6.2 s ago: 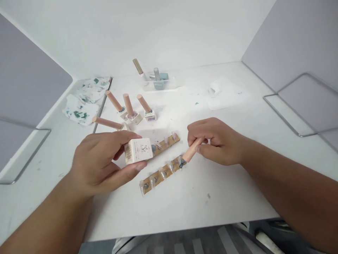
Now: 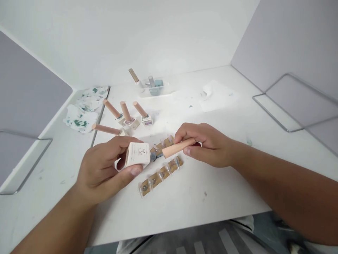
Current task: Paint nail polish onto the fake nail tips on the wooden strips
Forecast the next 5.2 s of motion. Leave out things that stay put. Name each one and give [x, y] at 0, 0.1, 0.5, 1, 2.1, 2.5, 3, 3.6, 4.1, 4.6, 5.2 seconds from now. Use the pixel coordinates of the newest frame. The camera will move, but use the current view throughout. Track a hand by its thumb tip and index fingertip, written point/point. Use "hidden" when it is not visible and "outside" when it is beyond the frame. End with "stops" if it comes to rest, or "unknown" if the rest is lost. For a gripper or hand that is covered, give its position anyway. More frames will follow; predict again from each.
white square nail polish bottle: [138, 154] [137, 154] [128, 151] [143, 156] [141, 156] [143, 157] [141, 158] stops
peach nail polish brush cap: [177, 147] [179, 145] [179, 143] [172, 153] [181, 152] [182, 150] [179, 153] [176, 156] [176, 156] [176, 152] [176, 158]
left hand: [137, 163]/[141, 147] [133, 164]/[140, 146] [123, 163]/[134, 141] [141, 165]/[145, 148] [141, 165]/[144, 152] [144, 165]/[145, 152] [145, 166]/[145, 153] stops
right hand: [188, 149]/[181, 148] [188, 147]/[181, 146] [188, 145]/[182, 145] [182, 157]/[174, 154] [190, 149]/[188, 154] [189, 150]/[189, 153] [190, 151]/[181, 155] [188, 148]/[177, 159] [187, 148]/[178, 156] [187, 146]/[177, 153] [189, 151]/[177, 160]

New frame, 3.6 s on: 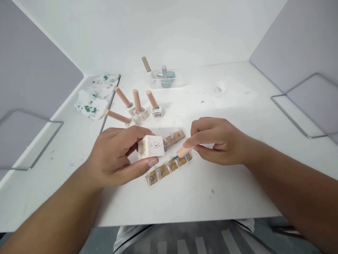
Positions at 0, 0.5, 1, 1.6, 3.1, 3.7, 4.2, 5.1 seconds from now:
white square nail polish bottle: [152, 147] [152, 146] [151, 147] [151, 146] [151, 146] [147, 145] stops
peach nail polish brush cap: [186, 150] [186, 150] [187, 146] [187, 152] [192, 163] [194, 129] [192, 130] [189, 134]
left hand: [156, 155]/[154, 143] [155, 155]/[154, 143] [156, 156]/[155, 143] [154, 156]/[155, 143] [155, 155]/[155, 142] [149, 157]/[149, 138] [146, 156]/[144, 132] [147, 159]/[147, 132]
right hand: [199, 144]/[188, 152] [199, 143]/[189, 150] [199, 141]/[188, 146] [201, 146]/[188, 154] [209, 157]/[198, 170] [199, 133]/[193, 129] [196, 134]/[192, 129] [194, 138]/[188, 134]

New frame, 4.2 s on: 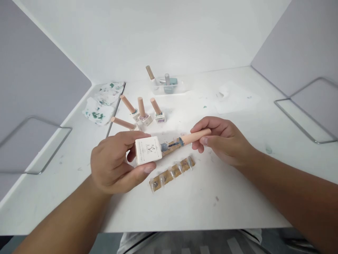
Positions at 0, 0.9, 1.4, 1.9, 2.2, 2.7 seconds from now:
white square nail polish bottle: [149, 150] [150, 152] [157, 155] [156, 154] stops
peach nail polish brush cap: [195, 136] [191, 140] [186, 148] [193, 142] [196, 139] [195, 152]
left hand: [150, 162]/[148, 138] [151, 166]/[151, 139] [160, 168]/[160, 144] [158, 167]/[157, 146] [155, 165]/[157, 144] [160, 163]/[159, 146]
right hand: [198, 140]/[194, 135] [196, 144]/[191, 140] [191, 152]/[182, 146] [197, 144]/[191, 143] [199, 136]/[197, 141] [198, 152]/[200, 154]

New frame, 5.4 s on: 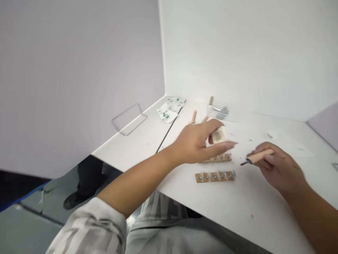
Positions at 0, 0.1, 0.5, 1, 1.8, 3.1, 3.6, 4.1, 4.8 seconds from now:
white square nail polish bottle: [220, 135] [224, 130] [215, 140] [215, 144] [217, 148] stops
peach nail polish brush cap: [259, 156] [258, 155] [252, 151] [248, 153] [245, 156] [244, 167] [247, 172] [249, 173] [245, 170]
left hand: [237, 147]/[226, 135] [229, 139]/[223, 131] [216, 149]/[217, 140] [217, 152]/[218, 142] [217, 156]/[220, 148] [214, 155]/[215, 146] [214, 155]/[216, 147] stops

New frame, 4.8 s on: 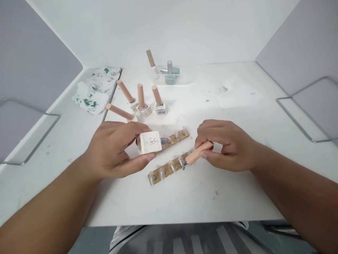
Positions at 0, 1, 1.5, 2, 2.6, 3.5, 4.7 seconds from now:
peach nail polish brush cap: [199, 152] [199, 153] [200, 145] [200, 152] [201, 148] [200, 146] [203, 155]
right hand: [204, 149]/[206, 154] [206, 148]/[207, 152] [207, 144]/[207, 149] [205, 149]/[209, 152] [206, 146]/[209, 150] [207, 147]/[210, 151] [212, 156]/[212, 164]

